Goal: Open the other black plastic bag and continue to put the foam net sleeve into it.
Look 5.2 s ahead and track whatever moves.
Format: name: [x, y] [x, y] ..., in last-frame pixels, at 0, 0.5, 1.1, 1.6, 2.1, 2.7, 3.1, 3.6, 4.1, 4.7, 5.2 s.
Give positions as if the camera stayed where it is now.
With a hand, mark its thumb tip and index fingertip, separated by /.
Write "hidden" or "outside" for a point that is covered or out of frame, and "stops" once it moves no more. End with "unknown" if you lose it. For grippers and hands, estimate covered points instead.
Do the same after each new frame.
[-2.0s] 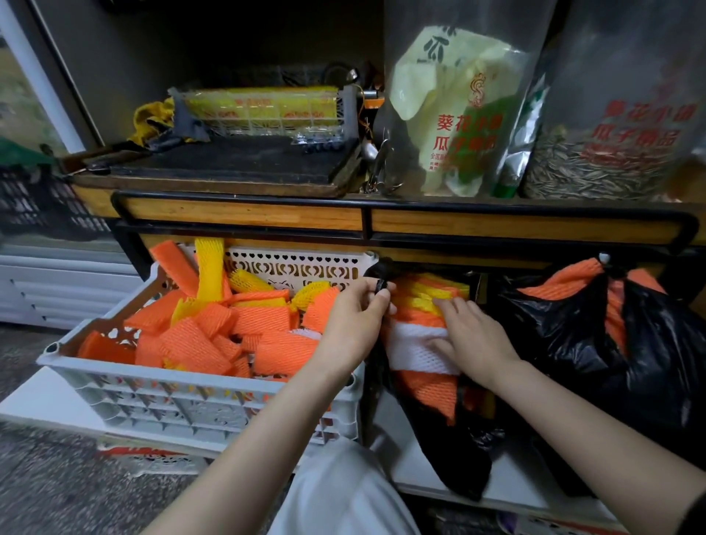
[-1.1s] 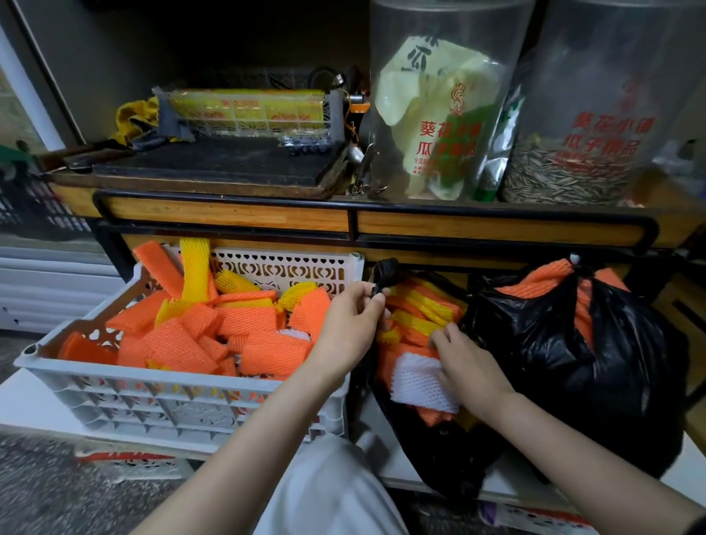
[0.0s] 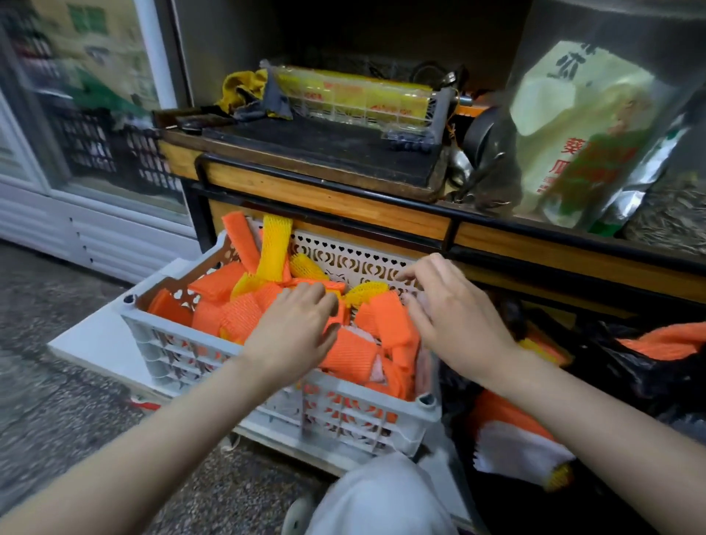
bunch of orange foam net sleeves: [349, 355] [339, 349] [328, 319] [273, 286] [207, 290] [187, 308] [198, 280] [207, 278] [233, 278] [280, 287] [345, 309]
left hand: [339, 325]/[329, 317] [270, 318]/[281, 290] [264, 277]/[258, 270] [235, 279]/[249, 281] [187, 298]/[184, 286] [188, 306]/[178, 287] [206, 288]/[173, 269] [215, 277]/[186, 268] [229, 269]/[217, 265] [275, 287]/[268, 280] [359, 323]/[339, 291]
right hand: [404, 293]/[398, 279] [331, 350]/[338, 316] [333, 322]/[345, 297] [290, 279]/[303, 260] [240, 264]/[232, 255] [195, 298]/[201, 283] [245, 273]/[247, 266] [271, 336]/[285, 317] [306, 300]/[312, 306] [293, 325]/[287, 279] [341, 369]/[352, 320]

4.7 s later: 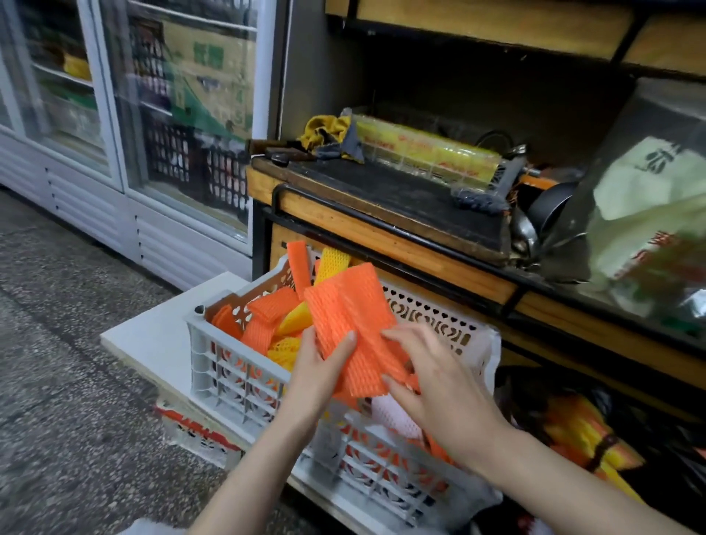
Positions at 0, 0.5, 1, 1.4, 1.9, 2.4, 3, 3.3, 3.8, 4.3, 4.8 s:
black plastic bag: [579, 458] [579, 458] [579, 458] [579, 458] [573, 492] [596, 509] [618, 512] outside [550, 493] stops
bunch of orange foam net sleeves: [359, 329] [436, 367] [656, 398] outside outside outside outside outside outside outside hidden
left hand: [356, 329]/[344, 318] [458, 388]/[429, 348] [703, 441]/[680, 380] outside outside/[692, 445] outside [703, 531]/[688, 511] outside outside [374, 354]/[376, 343] [367, 337]/[375, 316]
right hand: [374, 372]/[373, 324] [443, 436]/[466, 387] outside outside outside outside outside outside outside [469, 349]/[467, 328] [424, 371]/[439, 359]

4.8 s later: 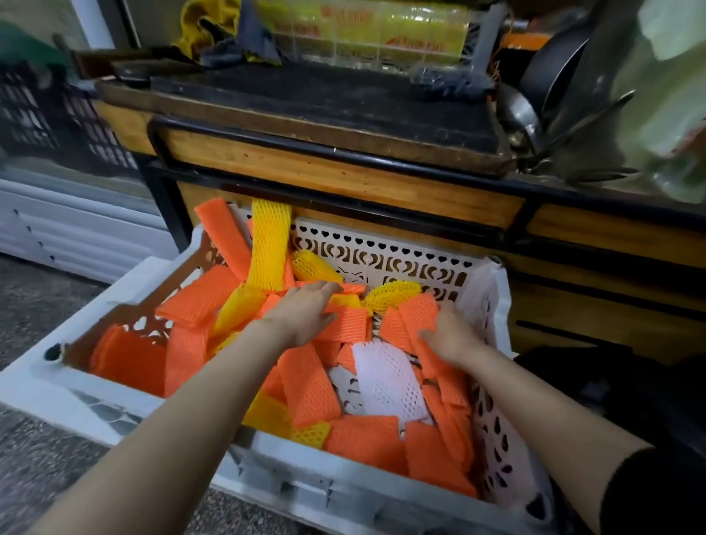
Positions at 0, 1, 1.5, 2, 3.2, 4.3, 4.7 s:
bunch of orange and yellow foam net sleeves: [426, 329] [391, 301] [282, 314] [233, 374] [227, 293] [239, 285] [224, 290]
left hand: [335, 310]/[341, 279] [267, 286]/[270, 290] [268, 327]/[277, 329] [202, 352]/[222, 358] [239, 306]/[220, 292] [252, 296]/[226, 280] [235, 292]/[207, 277]
right hand: [417, 332]/[432, 311] [381, 284]/[389, 247] [286, 252]/[306, 212] [240, 354]/[250, 324] [313, 375]/[330, 357] [303, 412]/[317, 380] [357, 340]/[378, 301]

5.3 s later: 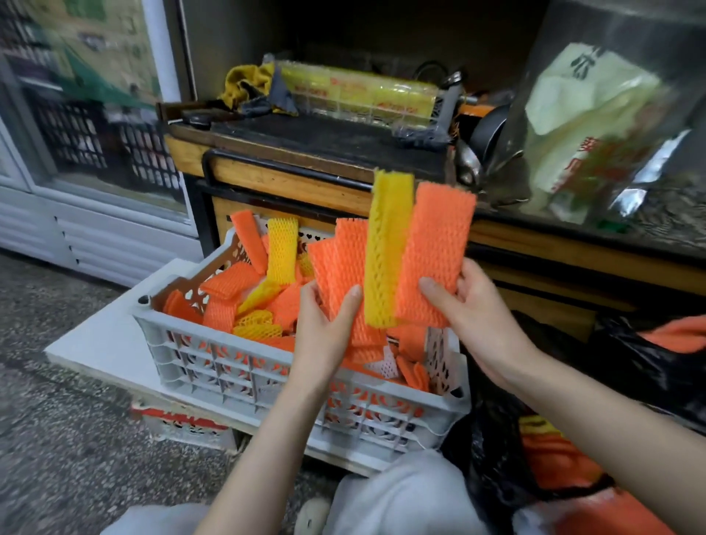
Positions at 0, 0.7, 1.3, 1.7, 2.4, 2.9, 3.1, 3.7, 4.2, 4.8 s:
black plastic bag: [546, 458] [546, 458] [546, 458] [546, 458] [556, 413] [538, 401] [557, 393] [524, 389] [531, 344] [531, 344]
bunch of orange and yellow foam net sleeves: [381, 265] [553, 308] outside outside [650, 338] [565, 315] [603, 266] [554, 310] [546, 331] [546, 331]
left hand: [358, 280]/[338, 276] [573, 323]/[530, 284] outside [702, 507]/[645, 413] [581, 249]/[592, 258] [555, 207]/[560, 216] [605, 201]/[608, 214] [537, 256]/[535, 267] [514, 288]/[512, 280] [321, 268]/[314, 255]
right hand: [419, 276]/[423, 251] [617, 324]/[590, 314] outside outside [681, 359]/[703, 311] [599, 328]/[592, 283] [626, 282]/[640, 245] [598, 311]/[581, 291] [579, 304]/[563, 284] [370, 259]/[366, 244]

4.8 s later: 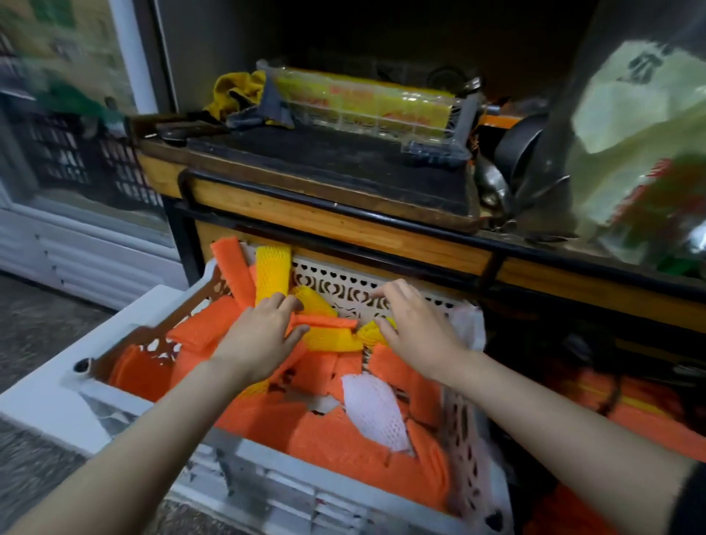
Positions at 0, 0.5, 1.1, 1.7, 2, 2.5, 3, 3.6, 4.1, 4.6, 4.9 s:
bunch of orange and yellow foam net sleeves: [330, 334] [323, 334] [340, 313] [263, 325] [254, 341] [237, 324] [256, 322] [353, 369] [473, 456] outside outside
left hand: [311, 319]/[305, 300] [292, 338]/[304, 312] [275, 267]/[265, 269] [266, 311]/[265, 312] [270, 351]/[246, 317] [250, 340]/[232, 313] [271, 332]/[251, 315] [325, 358]/[309, 327] [512, 472]/[464, 409] outside/[637, 334] outside
right hand: [374, 310]/[368, 289] [334, 350]/[334, 313] [354, 323]/[357, 304] [274, 348]/[277, 326] [277, 353]/[290, 315] [331, 447]/[332, 395] [333, 426]/[341, 409] [389, 358]/[383, 331] [470, 421]/[475, 388] outside outside

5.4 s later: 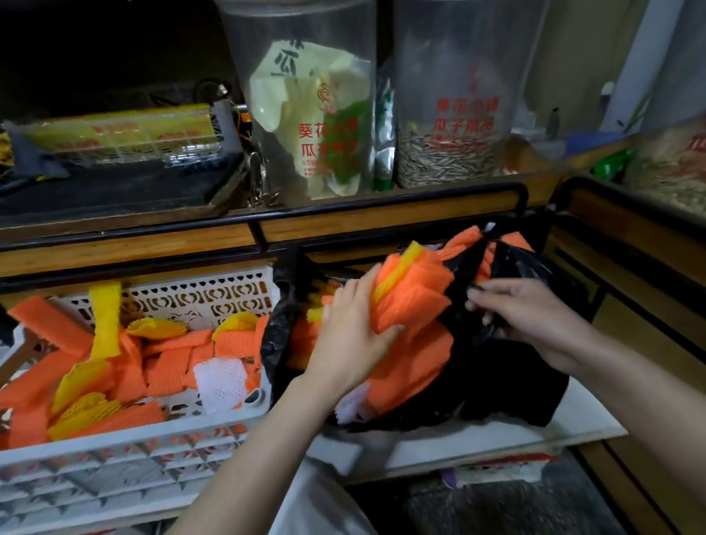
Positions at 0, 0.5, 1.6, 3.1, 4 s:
black plastic bag: [375, 359] [366, 359] [329, 317] stops
bunch of orange and yellow foam net sleeves: [406, 292] [394, 345] [371, 410] hidden hidden
long yellow foam net sleeve: [106, 320] [106, 320] [106, 320] [73, 310] [16, 392]
short yellow foam net sleeve: [236, 324] [236, 324] [236, 324] [177, 300] [18, 343]
left hand: [404, 321]/[380, 254] [403, 359]/[412, 312] [175, 345]/[175, 330] [70, 312]/[67, 308] outside/[13, 366]
right hand: [466, 290]/[460, 297] [455, 255]/[446, 252] [258, 292]/[254, 275] [179, 294]/[188, 282] [48, 338]/[61, 324]

